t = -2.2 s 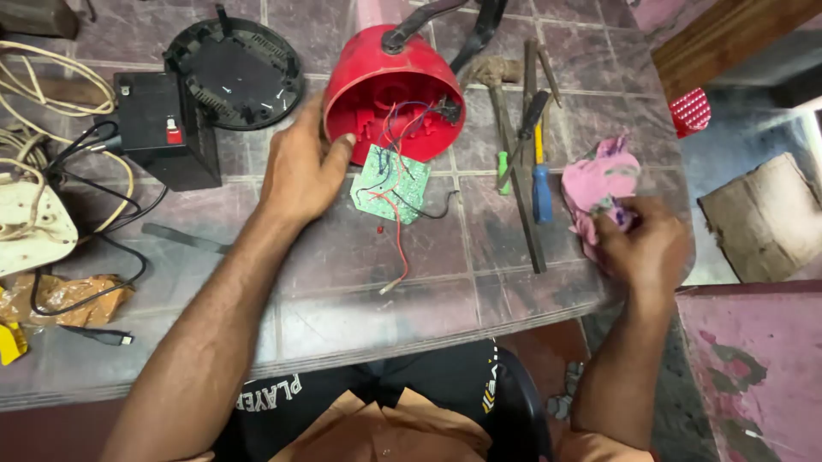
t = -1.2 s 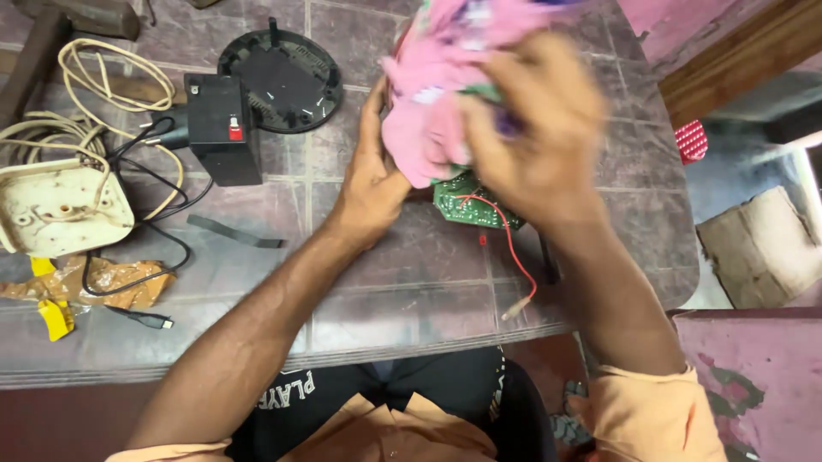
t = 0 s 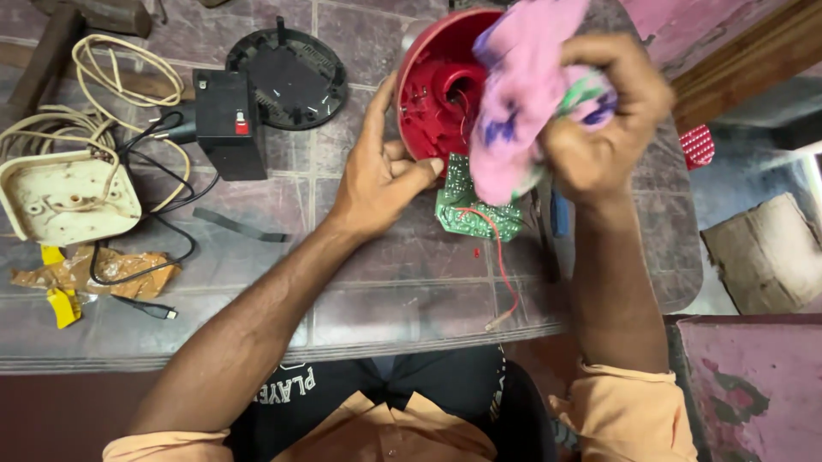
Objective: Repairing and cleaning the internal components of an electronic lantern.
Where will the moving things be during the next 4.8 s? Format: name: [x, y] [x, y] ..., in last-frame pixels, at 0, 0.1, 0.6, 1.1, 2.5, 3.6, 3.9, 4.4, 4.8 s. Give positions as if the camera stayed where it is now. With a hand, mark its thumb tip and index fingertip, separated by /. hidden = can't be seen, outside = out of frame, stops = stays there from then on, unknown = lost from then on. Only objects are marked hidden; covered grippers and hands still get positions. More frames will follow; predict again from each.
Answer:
pink patterned cloth: [529, 96] [522, 93] [477, 88] [534, 98] [477, 89] [492, 87] [473, 102] [473, 115] [505, 147]
red plastic lantern housing: [462, 83] [462, 82] [485, 88] [481, 89] [485, 97] [475, 96] stops
green and brown circuit board with wires: [478, 203] [482, 206] [475, 231] [504, 199] [474, 209] [480, 206] [468, 204] [465, 202] [467, 195]
left hand: [431, 168]/[386, 76] [433, 169]/[388, 76] [440, 178]/[401, 82] [449, 180]/[400, 78] [432, 171]/[399, 86] [429, 170]/[394, 93] [420, 166]/[385, 89] [418, 162]/[385, 86] [422, 159]/[378, 82]
right hand: [544, 119]/[543, 77] [563, 97]/[569, 64] [439, 165]/[433, 121] [565, 114]/[569, 83] [460, 111]/[466, 76] [496, 133]/[486, 88] [482, 128]/[452, 61] [485, 120]/[464, 73] unknown

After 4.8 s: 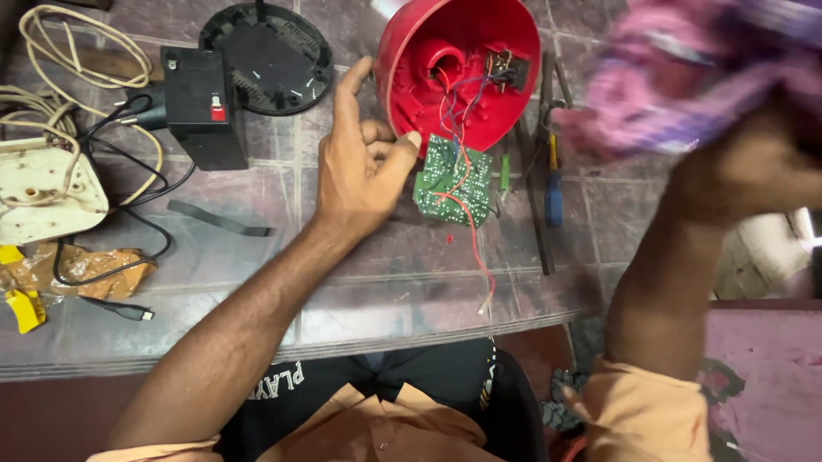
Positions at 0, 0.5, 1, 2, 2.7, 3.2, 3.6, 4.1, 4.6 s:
pink patterned cloth: [493, 130] [525, 164] [503, 188] [629, 145] [481, 169] [446, 165] [467, 190] [507, 226] [496, 250]
red plastic lantern housing: [457, 73] [468, 65] [450, 72] [494, 99] [517, 99] [485, 91] [479, 102] [485, 112] [483, 112]
green and brown circuit board with wires: [453, 181] [469, 167] [468, 175] [540, 24] [550, 34] [505, 32] [510, 40] [523, 44] [518, 45]
left hand: [406, 143]/[358, 59] [442, 179]/[406, 59] [441, 175]/[445, 145] [515, 2]/outside [556, 66]/[528, 19] [493, 21]/outside [504, 36]/[472, 11] [512, 44]/[490, 10] [516, 44]/[492, 16]

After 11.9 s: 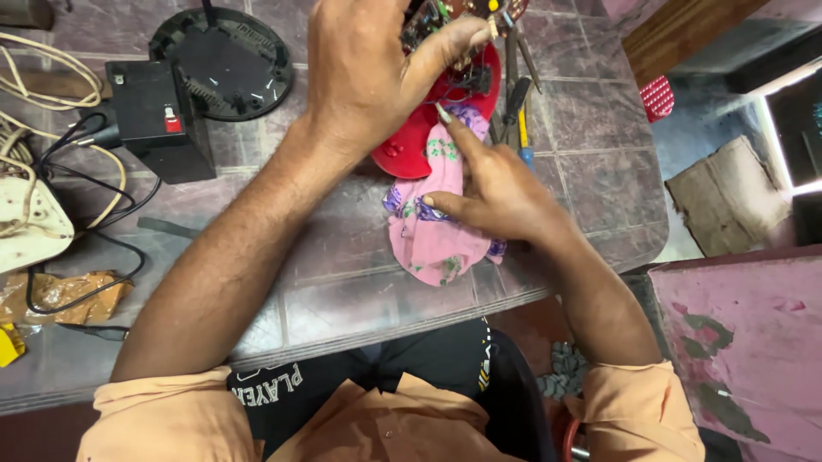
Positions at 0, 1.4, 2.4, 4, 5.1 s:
pink patterned cloth: [439, 205] [456, 194] [472, 199] [475, 190] [448, 228]
green and brown circuit board with wires: [469, 18] [458, 18] [468, 0] [463, 9] [457, 17]
left hand: [487, 38]/outside outside outside outside outside
right hand: [434, 199]/[449, 117] [472, 172]/[480, 136] [496, 125]/[478, 97] [514, 122]/[495, 93] [453, 183]/[440, 102]

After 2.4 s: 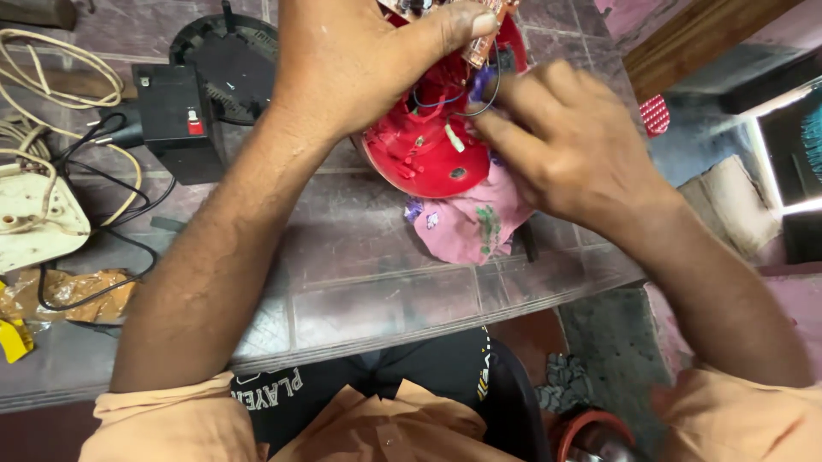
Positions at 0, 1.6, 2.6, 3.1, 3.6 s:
pink patterned cloth: [473, 208] [476, 200] [448, 236] [470, 237] [468, 254]
green and brown circuit board with wires: [473, 21] [468, 28] [462, 35] [469, 39] hidden
left hand: [476, 8]/outside [456, 5]/[472, 12] [467, 17]/[476, 15] [495, 43]/[480, 20] unknown
right hand: [497, 138]/[480, 110] [514, 135]/[496, 107] [454, 192]/[443, 115] [522, 218]/[510, 193] [505, 242]/[523, 169]

